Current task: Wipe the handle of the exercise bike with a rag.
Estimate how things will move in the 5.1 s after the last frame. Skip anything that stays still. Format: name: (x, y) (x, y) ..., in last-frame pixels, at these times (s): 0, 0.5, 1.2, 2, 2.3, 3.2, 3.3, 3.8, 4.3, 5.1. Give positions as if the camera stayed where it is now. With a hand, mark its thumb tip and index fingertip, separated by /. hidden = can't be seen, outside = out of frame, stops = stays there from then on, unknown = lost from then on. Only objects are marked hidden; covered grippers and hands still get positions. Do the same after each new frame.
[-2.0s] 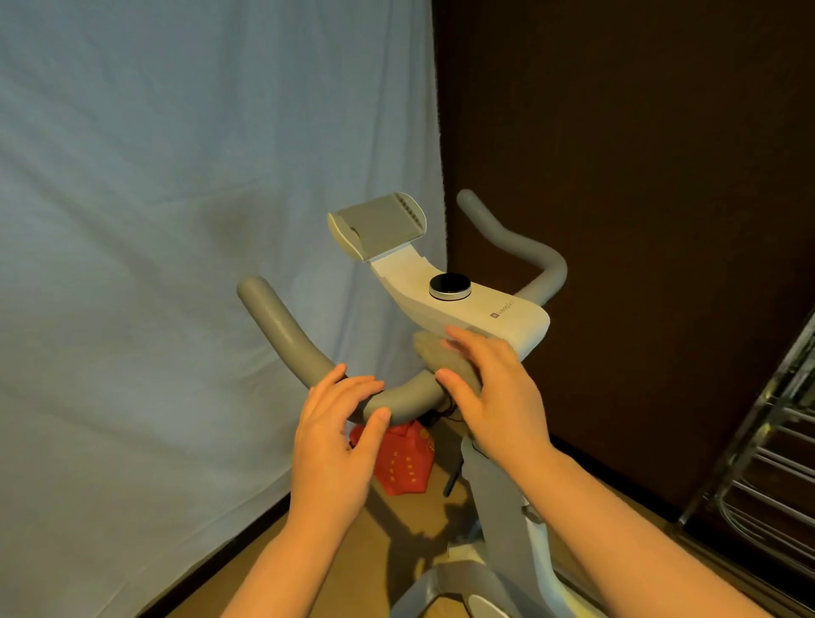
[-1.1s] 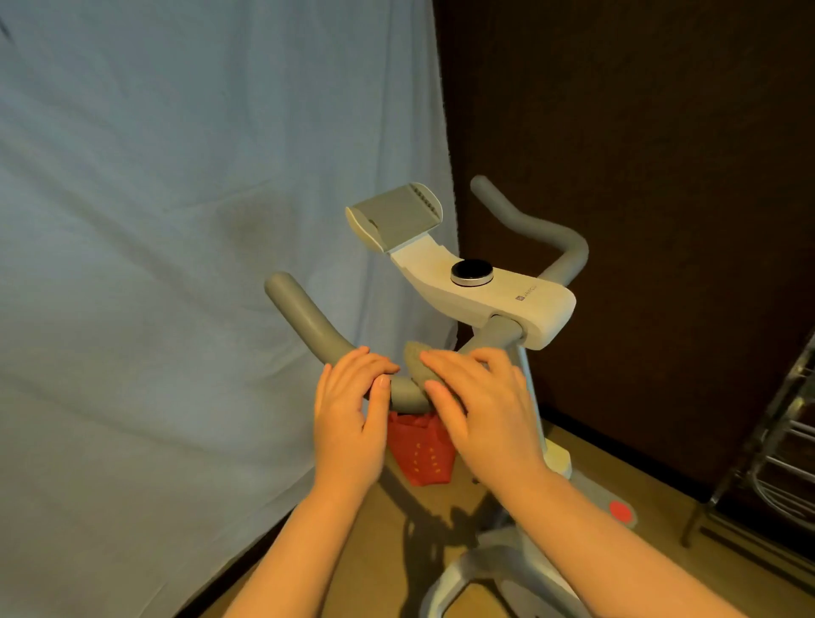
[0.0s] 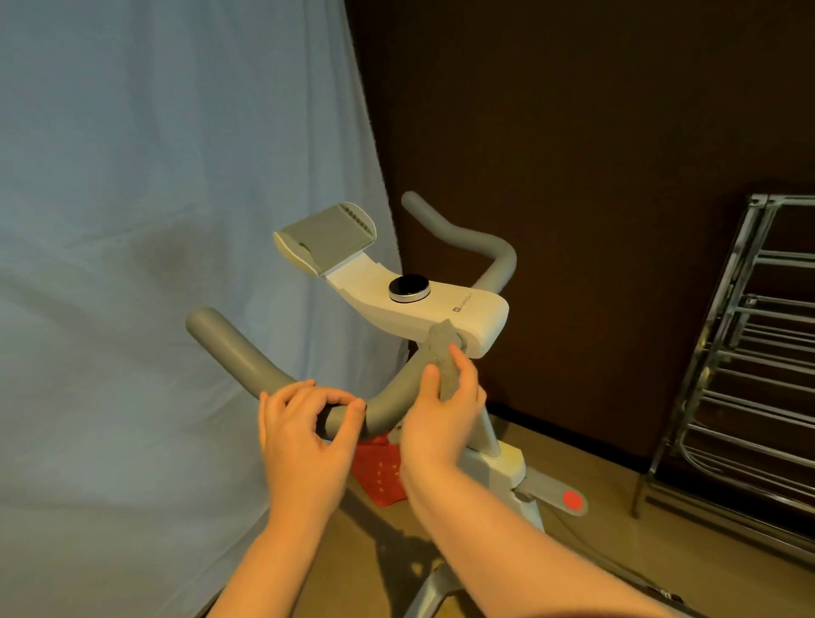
gray rag: (439, 366) (429, 368) (396, 403) (437, 380) (433, 389) (383, 412) (374, 439) (385, 430) (377, 409) (423, 356)
left hand: (359, 401)/(361, 408) (354, 401)/(357, 410) (336, 416)/(352, 397) (336, 418)/(349, 398) (336, 417)/(349, 399) (329, 418)/(327, 385) (307, 404)/(307, 379) (300, 399)/(307, 382) stops
right hand: (441, 360)/(456, 338) (414, 349)/(415, 326) (375, 392)/(369, 369) (439, 360)/(446, 338) (449, 366)/(461, 355) (355, 380)/(364, 380) (332, 378)/(352, 385) (340, 377)/(348, 390) (345, 386)/(343, 393) (412, 339)/(404, 335)

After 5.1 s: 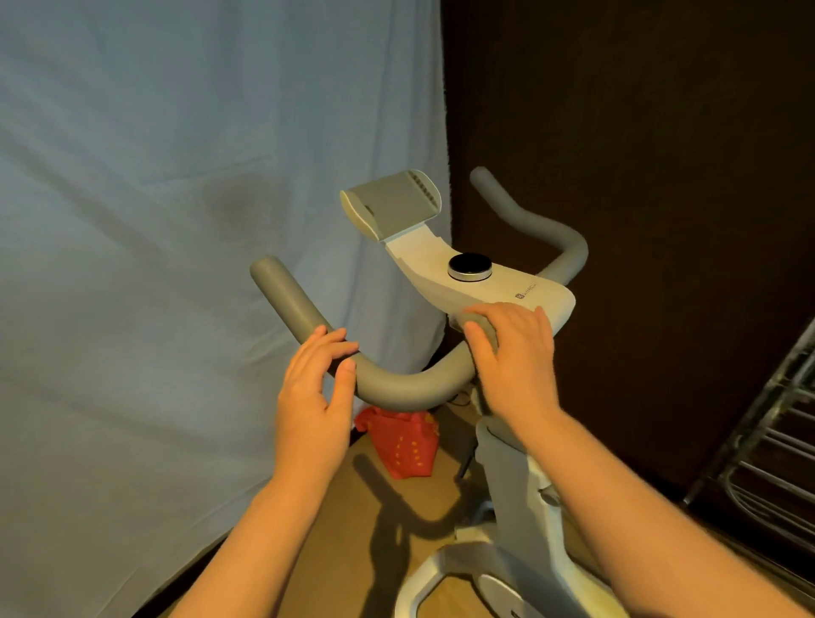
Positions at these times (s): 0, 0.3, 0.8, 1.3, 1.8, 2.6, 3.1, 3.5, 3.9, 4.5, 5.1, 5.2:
gray rag: (479, 338) (498, 332) (498, 352) (405, 383) (353, 367) (321, 331) (286, 291) (288, 300) (280, 298) (311, 335) (382, 372) (435, 359)
left hand: (345, 360)/(359, 347) (346, 359)/(360, 346) (345, 359)/(359, 348) (349, 359)/(358, 345) (330, 373)/(330, 339) (279, 322)/(274, 294) (283, 305)/(260, 267) (262, 316)/(260, 279) (256, 307)/(258, 288) (271, 321)/(265, 284) (350, 371)/(341, 335) (372, 373)/(365, 343)
right hand: (471, 319)/(462, 313) (497, 321)/(503, 304) (497, 324)/(507, 309) (391, 384)/(389, 356) (339, 378)/(336, 346) (299, 322)/(296, 289) (279, 266)/(270, 234) (283, 293)/(267, 265) (278, 297)/(250, 276) (309, 320)/(281, 291) (383, 361)/(361, 343) (424, 346)/(407, 334)

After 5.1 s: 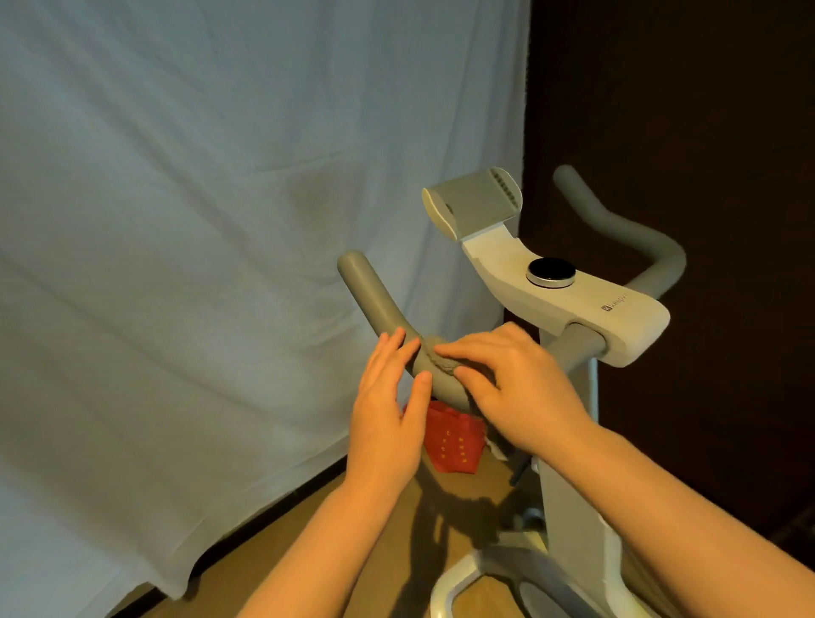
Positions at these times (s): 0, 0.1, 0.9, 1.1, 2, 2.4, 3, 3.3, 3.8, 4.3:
gray rag: (458, 375) (512, 367) (546, 384) (523, 399) (454, 416) (489, 391) (441, 379) (491, 400) (547, 352) (557, 379)
left hand: (427, 370)/(420, 334) (450, 375)/(443, 343) (469, 397)/(480, 370) (439, 395)/(470, 368) (393, 377)/(411, 352) (408, 382)/(423, 352) (408, 366)/(413, 335) (433, 372)/(424, 340) (482, 390)/(480, 364) (483, 389)/(479, 365)
right hand: (460, 363)/(439, 344) (502, 353)/(484, 338) (587, 368)/(611, 356) (564, 380)/(584, 378) (498, 412)/(494, 405) (481, 375)/(513, 352) (441, 385)/(426, 345) (471, 373)/(461, 365) (541, 346)/(539, 328) (537, 354)/(530, 324)

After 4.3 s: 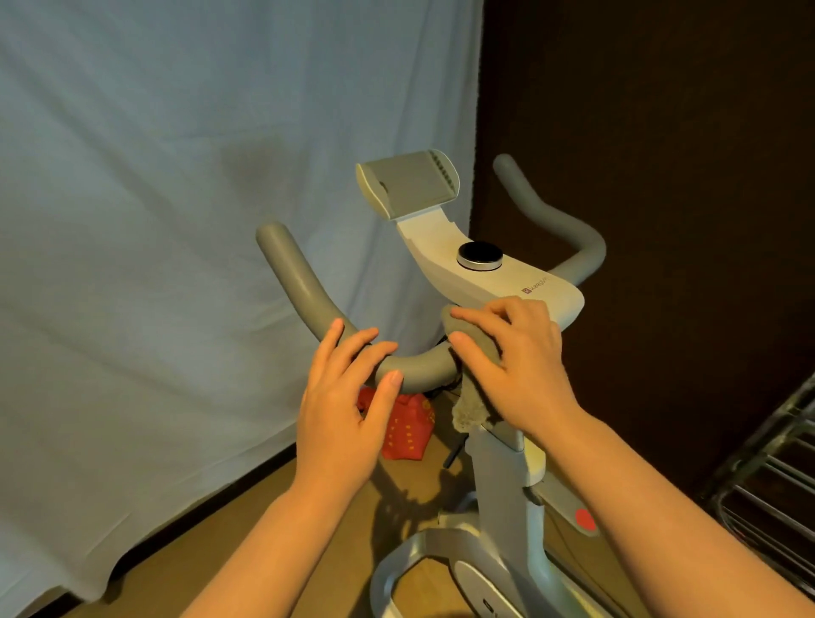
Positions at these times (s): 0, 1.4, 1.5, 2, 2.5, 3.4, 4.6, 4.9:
gray rag: (472, 357) (315, 317) (306, 303) (297, 287) (279, 259) (383, 355) (447, 351) (461, 339)
left hand: (396, 366)/(397, 342) (299, 307)/(288, 265) (295, 300)/(286, 262) (294, 294)/(281, 253) (273, 282)/(265, 234) (370, 336)/(379, 348) (391, 339)/(401, 358) (388, 343)/(395, 366)
right hand: (452, 331)/(451, 303) (296, 312)/(309, 255) (286, 292)/(299, 240) (281, 289)/(285, 236) (271, 260)/(275, 208) (372, 346)/(382, 319) (447, 345)/(464, 309) (460, 338)/(472, 303)

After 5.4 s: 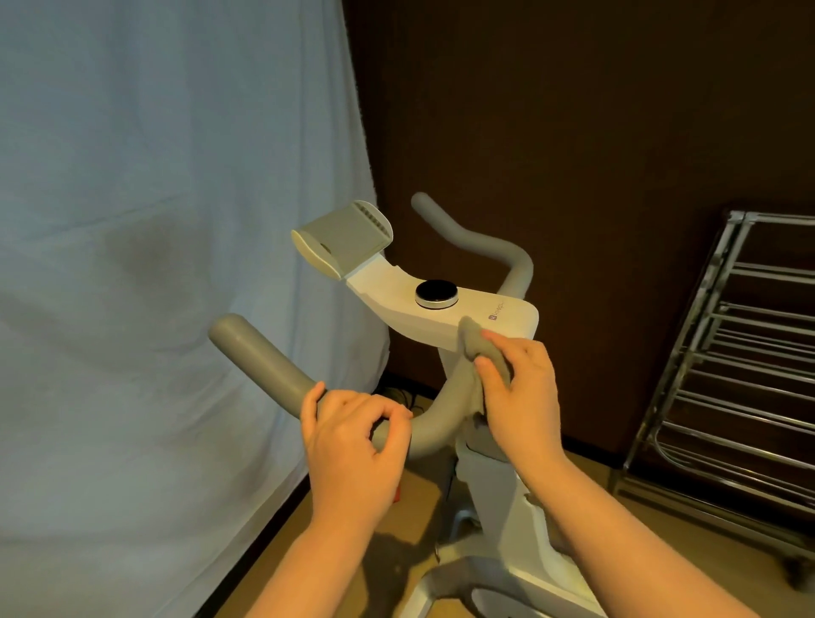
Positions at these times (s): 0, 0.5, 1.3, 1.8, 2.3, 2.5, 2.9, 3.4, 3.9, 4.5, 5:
gray rag: (481, 357) (487, 375) (455, 378) (476, 360) (487, 392) (475, 407) (477, 360) (418, 415) (389, 436) (387, 433) (410, 433)
left hand: (396, 405)/(409, 425) (396, 405)/(407, 425) (397, 408)/(405, 431) (399, 409)/(407, 430) (400, 408)/(408, 431) (399, 411)/(406, 433) (398, 410)/(408, 428) (391, 430)/(403, 410) (348, 431)/(344, 400) (348, 430)/(350, 401) (347, 425)/(353, 403)
right hand: (479, 354)/(484, 322) (488, 368)/(502, 339) (446, 370)/(456, 337) (469, 350)/(485, 324) (490, 390)/(511, 367) (474, 401)/(499, 374) (470, 349)/(479, 321) (405, 413)/(408, 389) (392, 441)/(373, 397) (385, 435)/(366, 404) (407, 431)/(384, 404)

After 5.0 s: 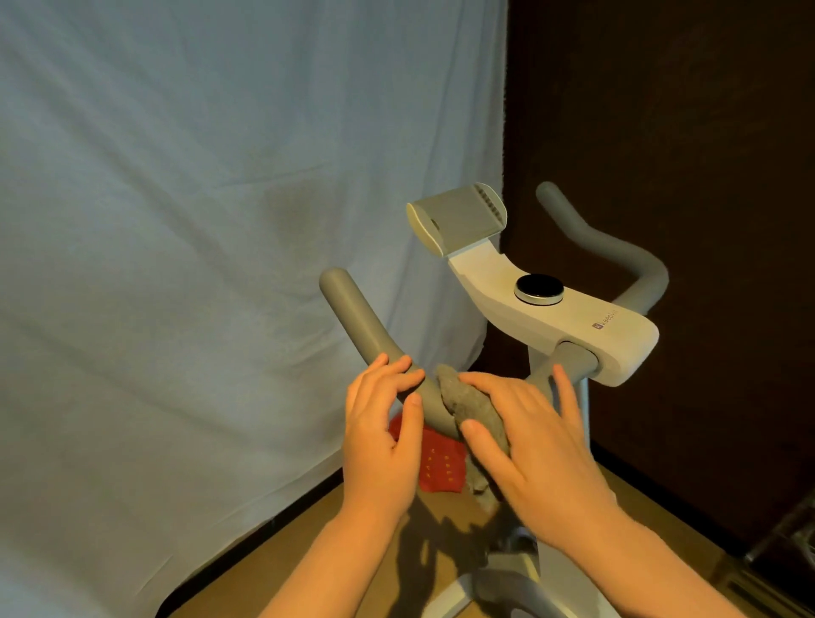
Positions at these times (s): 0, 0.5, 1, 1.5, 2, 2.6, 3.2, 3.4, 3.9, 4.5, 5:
gray rag: (472, 414) (411, 383) (402, 376) (467, 399) (528, 381) (392, 370) (346, 320) (328, 300) (349, 299) (407, 380) (461, 411)
left hand: (415, 389)/(425, 372) (394, 361)/(398, 341) (373, 358)/(393, 334) (421, 382)/(445, 378) (449, 395)/(463, 401) (352, 353)/(360, 319) (330, 317)/(331, 287) (314, 301)/(319, 272) (328, 300)/(331, 274) (376, 358)/(394, 347) (424, 378)/(452, 385)
right hand: (469, 410)/(454, 380) (391, 370)/(424, 363) (391, 387)/(392, 327) (457, 405)/(469, 376) (535, 372)/(551, 348) (377, 384)/(388, 349) (341, 337)/(330, 304) (328, 310)/(312, 275) (347, 281)/(356, 260) (400, 380)/(413, 344) (459, 401)/(462, 372)

